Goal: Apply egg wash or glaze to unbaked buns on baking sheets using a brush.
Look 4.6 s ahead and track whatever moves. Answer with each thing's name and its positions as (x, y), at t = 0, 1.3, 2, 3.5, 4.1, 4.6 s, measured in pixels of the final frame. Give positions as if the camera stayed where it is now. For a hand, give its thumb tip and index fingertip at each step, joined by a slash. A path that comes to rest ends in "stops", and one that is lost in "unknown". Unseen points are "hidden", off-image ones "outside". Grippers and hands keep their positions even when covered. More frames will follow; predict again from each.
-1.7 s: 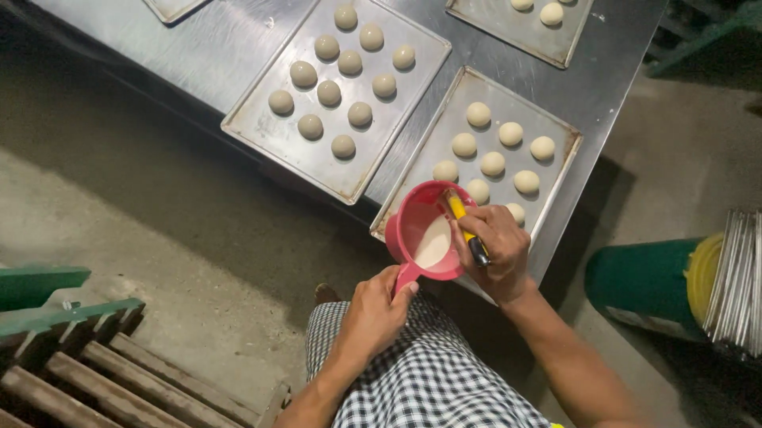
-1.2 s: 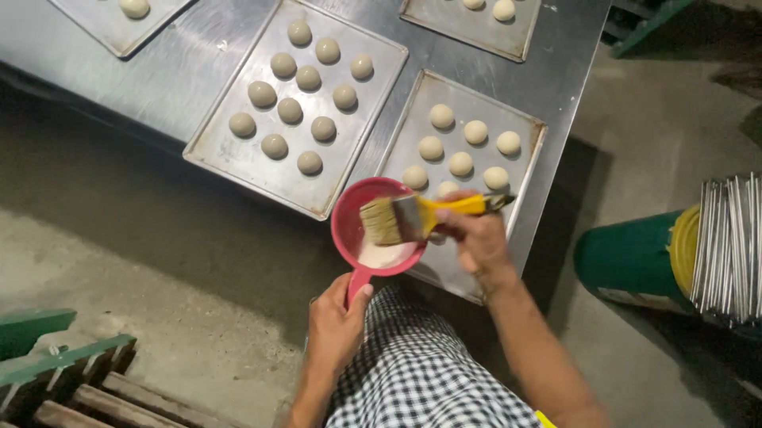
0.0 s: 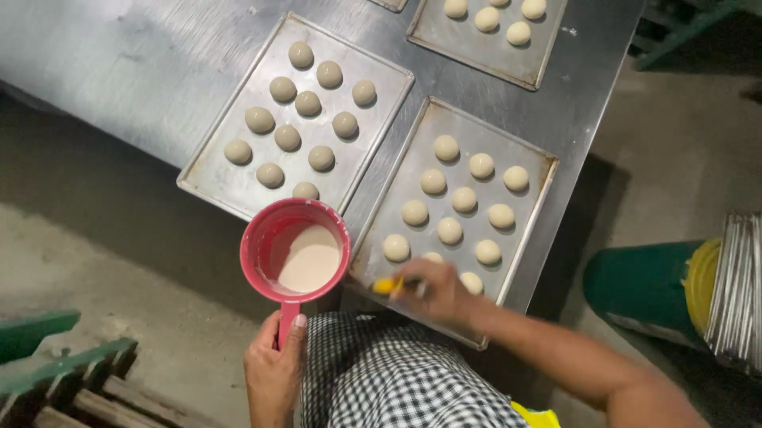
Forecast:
pink plastic dipper: (295, 251) (309, 224) (295, 182) (314, 171) (317, 182) (268, 221)
yellow-handled brush: (388, 287) (497, 131) (496, 142) (447, 223) (451, 247) (487, 225)
left hand: (299, 317)/(293, 314) (299, 286)/(299, 279) (278, 243)/(281, 241) (283, 229)/(287, 228) (290, 238)/(291, 236) (255, 283)/(258, 281)
right hand: (400, 282)/(399, 266) (498, 125)/(510, 123) (495, 160)/(501, 144) (453, 227)/(462, 221) (455, 260)/(462, 246) (505, 229)/(499, 221)

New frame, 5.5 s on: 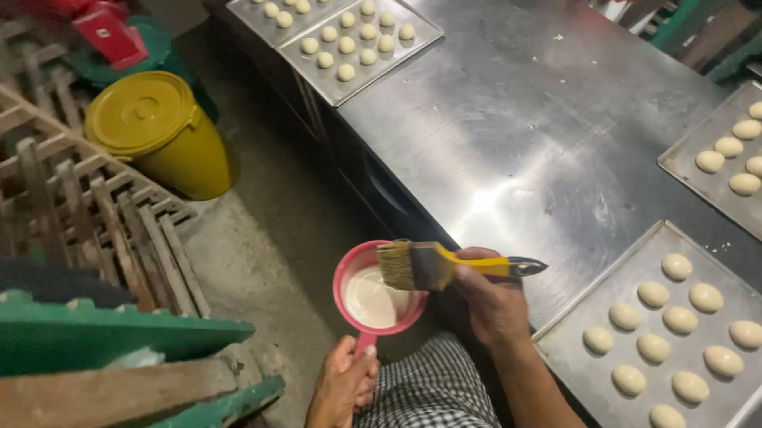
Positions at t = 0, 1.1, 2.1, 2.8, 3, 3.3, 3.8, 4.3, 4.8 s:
pink plastic dipper: (379, 289) (292, 163) (282, 134) (301, 129) (308, 122) (298, 113) (279, 121) (278, 110) (278, 62)
yellow-handled brush: (457, 266) (307, 135) (334, 104) (534, 49) (485, 58) (428, 117) (376, 83) outside (599, 98)
left hand: (375, 352)/(369, 356) (291, 206)/(288, 206) (261, 169)/(259, 176) (296, 168)/(295, 176) (305, 159)/(305, 166) (299, 151)/(298, 157) (283, 161)/(280, 170) (281, 150)/(277, 159) (269, 96)/(268, 104)
right hand: (465, 274)/(465, 257) (309, 148)/(307, 132) (332, 106)/(339, 99) (527, 51)/(532, 49) (490, 71)/(489, 59) (448, 111)/(448, 108) (393, 98)/(380, 82) outside (581, 96)/(580, 94)

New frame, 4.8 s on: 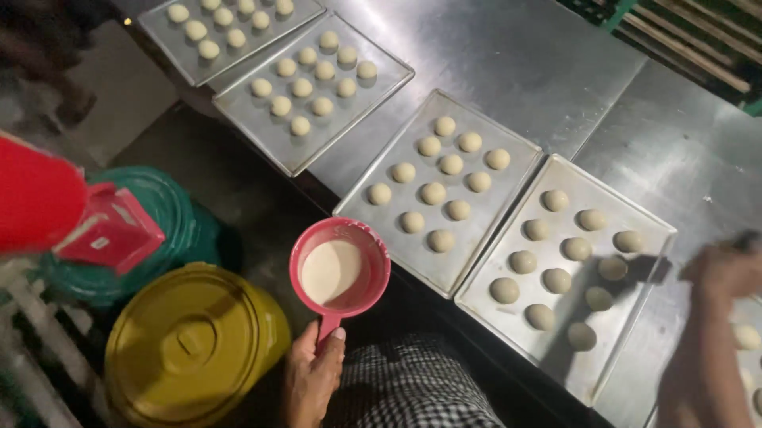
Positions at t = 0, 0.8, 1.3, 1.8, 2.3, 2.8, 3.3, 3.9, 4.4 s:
pink plastic dipper: (339, 266) (371, 243) (386, 228) (398, 210) (427, 204) (404, 224) (400, 244) (432, 289) (423, 281)
yellow-handled brush: (726, 250) (615, 241) (754, 363) (716, 405) (584, 334) (741, 340) (679, 307) (468, 281) (467, 276)
left hand: (341, 331)/(340, 339) (358, 308)/(359, 314) (370, 297)/(366, 301) (374, 274)/(374, 270) (394, 267)/(389, 269) (390, 297)/(386, 299) (386, 320)/(380, 319) (409, 351)/(400, 349) (408, 339)/(397, 335)
right hand: (698, 239)/(696, 236) (617, 247)/(632, 233) (730, 352)/(747, 353) (709, 395)/(723, 399) (568, 327)/(586, 323) (734, 334)/(747, 332) (663, 299)/(677, 297) (457, 294)/(468, 278) (458, 279)/(465, 269)

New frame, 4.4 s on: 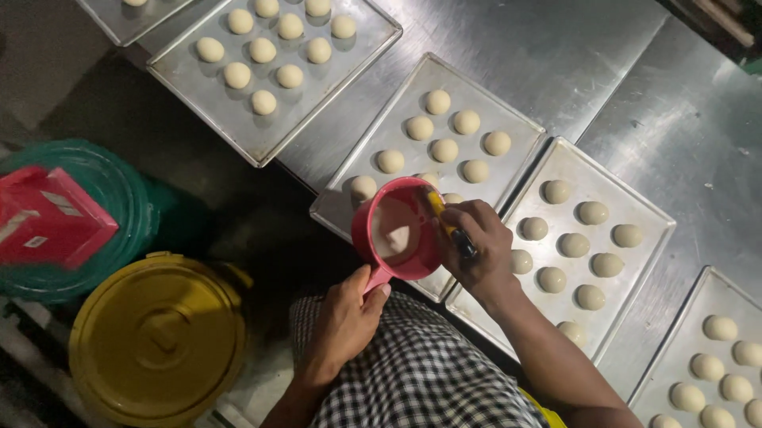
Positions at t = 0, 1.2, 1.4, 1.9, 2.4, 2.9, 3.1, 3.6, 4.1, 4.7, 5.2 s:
pink plastic dipper: (402, 228) (337, 227) (355, 218) (430, 205) (371, 216) (379, 177) (392, 168) (409, 151) (429, 152) (442, 152) (436, 174)
yellow-handled brush: (446, 221) (456, 270) (579, 132) (566, 308) (711, 262) (621, 259) (719, 325) (678, 342) (573, 315) (544, 291) (477, 172)
left hand: (385, 284)/(374, 281) (343, 295)/(340, 307) (354, 288)/(353, 297) (407, 270)/(397, 275) (358, 287)/(357, 283) (350, 249)/(351, 246) (359, 235)/(359, 236) (369, 213)/(364, 216) (383, 208)/(382, 206) (393, 201)/(384, 204) (392, 210)/(383, 207)
right hand: (437, 224)/(444, 213) (499, 264)/(486, 247) (574, 146)/(571, 137) (589, 314)/(588, 310) (699, 245)/(707, 253) (619, 260)/(630, 258) (695, 307)/(700, 309) (677, 337)/(687, 339) (577, 318)/(591, 314) (540, 305)/(554, 295) (464, 175)/(478, 168)

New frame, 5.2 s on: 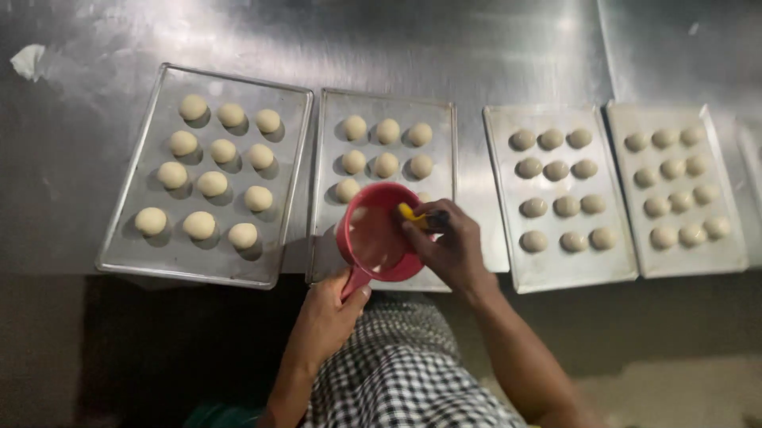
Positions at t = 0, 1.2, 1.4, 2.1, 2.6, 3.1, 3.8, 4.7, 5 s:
pink plastic dipper: (385, 233) (348, 222) (301, 221) (96, 267) (128, 208) (147, 211) (192, 197) (202, 194) (210, 196)
yellow-handled brush: (419, 218) (379, 220) (379, 194) (328, 184) (314, 287) (387, 162) (332, 136) (353, 174) (424, 219)
left hand: (367, 287)/(357, 287) (341, 280)/(333, 268) (303, 288)/(297, 289) (128, 332)/(133, 349) (132, 277)/(134, 292) (149, 276)/(152, 284) (195, 260)/(194, 275) (195, 260)/(196, 270) (204, 261)/(203, 273)
right hand: (410, 225)/(418, 213) (377, 220)/(384, 208) (382, 194)/(389, 183) (347, 180)/(341, 173) (330, 292)/(324, 282) (393, 181)/(388, 172) (333, 141)/(336, 131) (362, 176)/(367, 167) (422, 211)/(423, 203)

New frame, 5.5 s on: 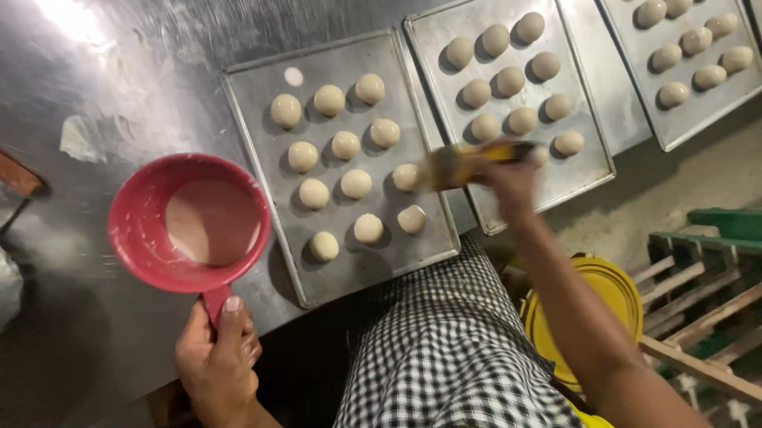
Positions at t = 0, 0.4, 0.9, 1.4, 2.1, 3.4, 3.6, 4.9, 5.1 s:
pink plastic dipper: (189, 224) (205, 211) (214, 201) (228, 201) (220, 206) (175, 224) (181, 257) (219, 252) (298, 187)
yellow-handled brush: (476, 160) (319, 245) (550, 194) (622, 172) (439, 131) (357, 160) (320, 42) (367, 132) (442, 232)
left hand: (234, 300)/(235, 310) (246, 294)/(248, 301) (256, 283)/(257, 292) (267, 287)/(267, 292) (257, 289)/(261, 295) (232, 298)/(241, 308) (239, 319)/(248, 331) (274, 317)/(279, 326) (338, 261)/(339, 272)
right hand: (464, 164)/(472, 155) (347, 267)/(326, 248) (543, 197)/(553, 187) (602, 169)/(608, 166) (445, 134)/(445, 119) (372, 129)/(368, 132) (332, 76)/(315, 64) (399, 154)/(379, 142) (484, 245)/(471, 238)

